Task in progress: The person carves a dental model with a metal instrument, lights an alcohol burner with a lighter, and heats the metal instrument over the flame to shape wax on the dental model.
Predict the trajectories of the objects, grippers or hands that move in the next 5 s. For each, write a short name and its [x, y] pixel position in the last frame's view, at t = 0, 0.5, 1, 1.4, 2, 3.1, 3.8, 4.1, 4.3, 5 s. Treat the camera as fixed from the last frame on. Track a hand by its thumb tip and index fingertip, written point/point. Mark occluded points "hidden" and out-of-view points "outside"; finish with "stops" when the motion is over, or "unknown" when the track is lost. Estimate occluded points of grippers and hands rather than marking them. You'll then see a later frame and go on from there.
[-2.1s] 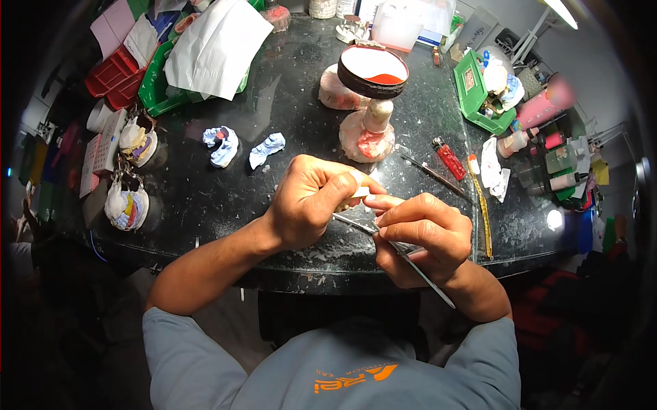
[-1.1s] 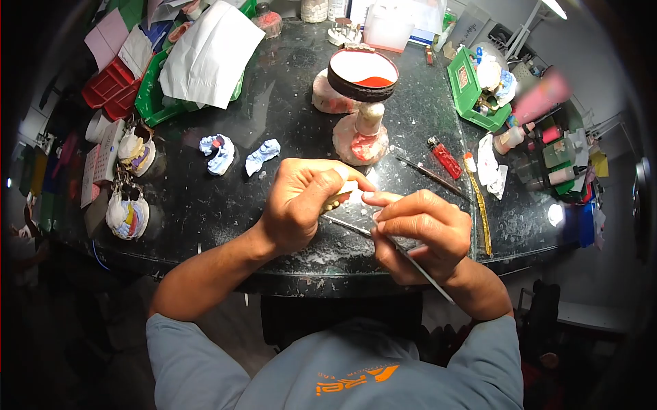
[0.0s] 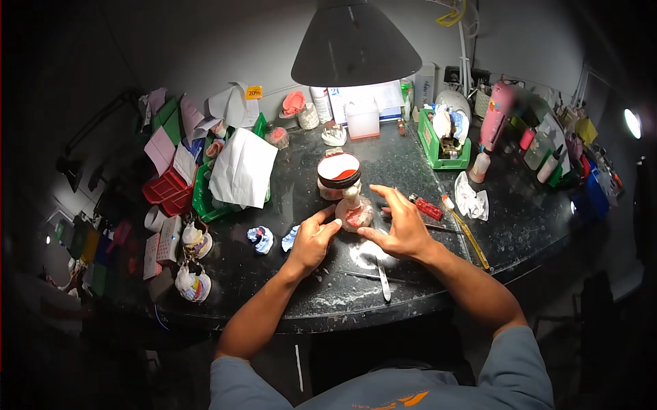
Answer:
glass alcohol burner: [354, 212] [354, 224] stops
small whitish burner cap: [351, 195] [351, 195] [351, 205] [355, 203] [416, 180] stops
red lighter: [426, 207] [426, 207] [426, 207] [426, 207] [426, 207] [380, 211] [391, 212] [388, 214] stops
left hand: [338, 221]/[341, 208] [333, 223]/[339, 223] [341, 229]/[346, 213] [346, 229]/[350, 212] [331, 217]/[336, 219] [332, 216]/[335, 218] [320, 209]/[331, 216] [300, 201]/[323, 210] [302, 203]/[324, 210] [309, 206]/[327, 213]
right hand: [362, 230]/[374, 188] [362, 246]/[367, 210] [355, 222]/[356, 197] [362, 216]/[363, 198] [417, 188]/[423, 178] [379, 210]/[373, 204] [391, 216]/[392, 208] [393, 218]/[393, 209] stops

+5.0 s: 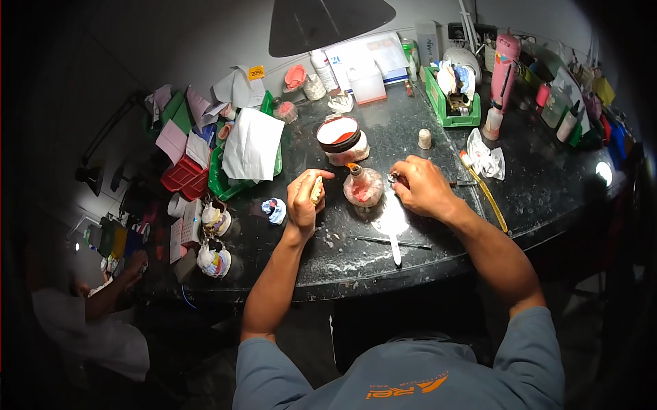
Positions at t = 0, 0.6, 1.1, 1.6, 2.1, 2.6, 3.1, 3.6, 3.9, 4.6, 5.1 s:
small yellowish dental model: [316, 190] [317, 190] [318, 191] [309, 188] [305, 189] [301, 191] [302, 194] [311, 194] [316, 191] [320, 189] [318, 180]
thin double-ended metal wax carver: [392, 242] [392, 242] [392, 242] [390, 240] [388, 237] [398, 220] [411, 192] [400, 167] [400, 167] [398, 171] [401, 119]
red lighter: [397, 179] [418, 167] [428, 169] stops
left hand: [312, 172]/[331, 178] [313, 172]/[332, 178] [314, 173]/[332, 178] [304, 175]/[325, 179] [310, 182]/[327, 187] [299, 177]/[318, 181] [294, 184]/[315, 177] [306, 183]/[324, 179] [310, 180]/[327, 175] [314, 178]/[322, 167] [317, 180]/[317, 162]
right hand: [398, 184]/[398, 174] [421, 170]/[417, 164] [405, 218]/[398, 218] [404, 228]/[400, 220] [393, 237]/[390, 232] [400, 224]/[395, 219] [407, 202]/[406, 194] [392, 172]/[391, 163] [390, 171]/[390, 163] [389, 175]/[389, 167] [385, 125]/[386, 121]

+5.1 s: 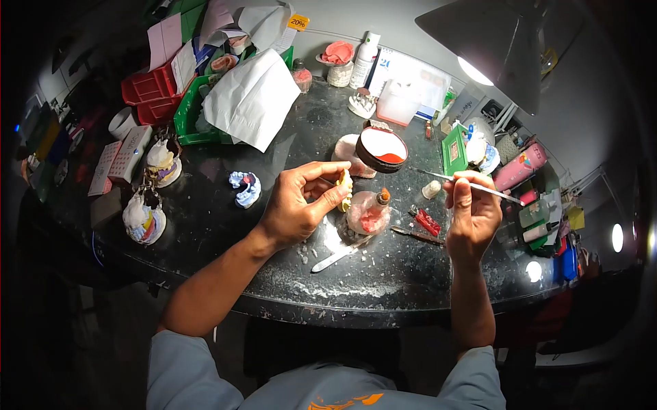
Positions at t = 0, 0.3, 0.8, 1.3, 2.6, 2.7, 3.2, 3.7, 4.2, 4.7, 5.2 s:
small yellowish dental model: [345, 191] [344, 191] [344, 193] [351, 200] [358, 214] stops
thin double-ended metal wax carver: [470, 184] [453, 149] [465, 172] [442, 212] [432, 227] [425, 233] [414, 236] stops
left hand: [346, 192]/[350, 168] [345, 191]/[349, 171] [344, 192]/[349, 174] [349, 199]/[351, 181] [356, 219]/[356, 197] [356, 220]/[357, 199] stops
right hand: [458, 183]/[457, 178] [445, 148]/[440, 148] [464, 168]/[457, 166] [442, 208]/[439, 206] [429, 226]/[431, 219] [423, 233]/[425, 222] [412, 241]/[416, 230] stops

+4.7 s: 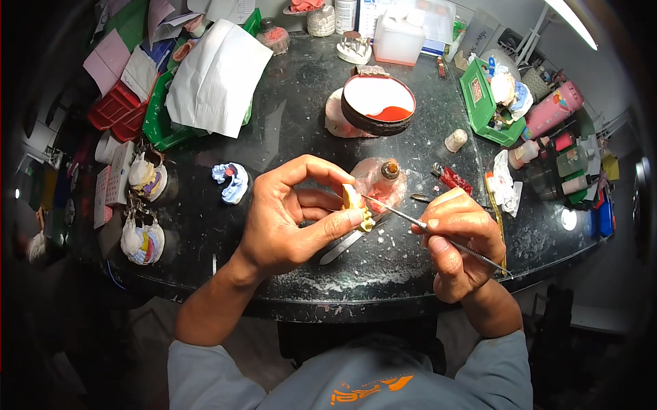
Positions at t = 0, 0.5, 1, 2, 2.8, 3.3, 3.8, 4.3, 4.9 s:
thin double-ended metal wax carver: [432, 230] [433, 228] [443, 230] [444, 229] [464, 227] [447, 231] [446, 234] [449, 236] [456, 239]
left hand: [351, 217]/[349, 180] [351, 218]/[349, 181] [356, 227]/[350, 185] [357, 230]/[349, 190] [355, 229]/[347, 190] [355, 228]/[343, 192] [356, 227]/[343, 192] [355, 226]/[342, 189] [359, 230]/[346, 192]
right hand: [431, 238]/[436, 225] [431, 236]/[436, 223] [446, 234]/[452, 223] [442, 228]/[448, 221] [454, 221]/[459, 218] [434, 231]/[446, 221] [429, 234]/[442, 221] [433, 233]/[445, 223] [445, 239]/[455, 226]

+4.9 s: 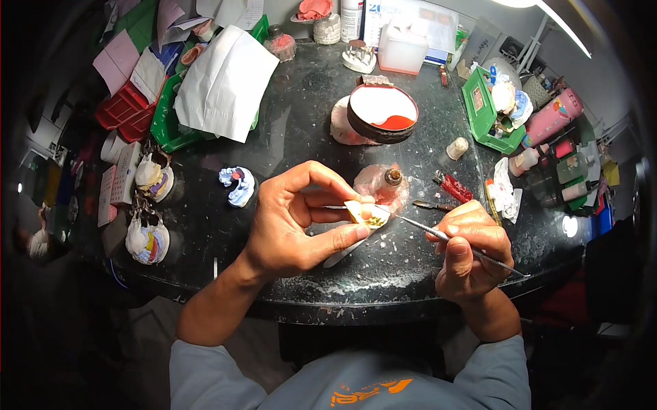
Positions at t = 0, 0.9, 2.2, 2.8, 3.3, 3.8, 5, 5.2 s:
small yellowish dental model: [366, 214] [367, 215] [366, 217] [364, 216] [366, 214] [364, 216] [358, 203] [359, 203]
thin double-ended metal wax carver: [455, 242] [451, 231] [466, 231] [466, 211] [466, 229] [479, 146] [470, 181] [454, 210]
left hand: [363, 233]/[351, 197] [360, 230]/[346, 195] [359, 230]/[349, 195] [356, 223]/[348, 190] [357, 225]/[345, 193] [354, 228]/[345, 194] [348, 212]/[339, 181] [344, 210]/[339, 180]
right hand: [445, 242]/[454, 230] [453, 235]/[449, 221] [464, 228]/[458, 222] [470, 211]/[463, 203] [461, 232]/[459, 217] [465, 140]/[460, 131] [477, 177]/[465, 175] [460, 208]/[450, 200]

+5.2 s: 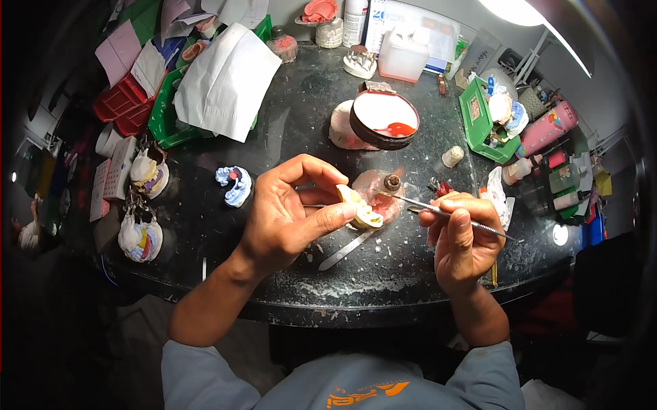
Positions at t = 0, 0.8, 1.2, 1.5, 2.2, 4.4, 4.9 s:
thin double-ended metal wax carver: [452, 216] [435, 220] [435, 224] [435, 224] [434, 228] hidden [436, 228]
right hand: [458, 215]/[448, 206] [457, 225]/[440, 213] [456, 225]/[440, 212] [455, 228]/[437, 215] [454, 232]/[439, 219] unknown

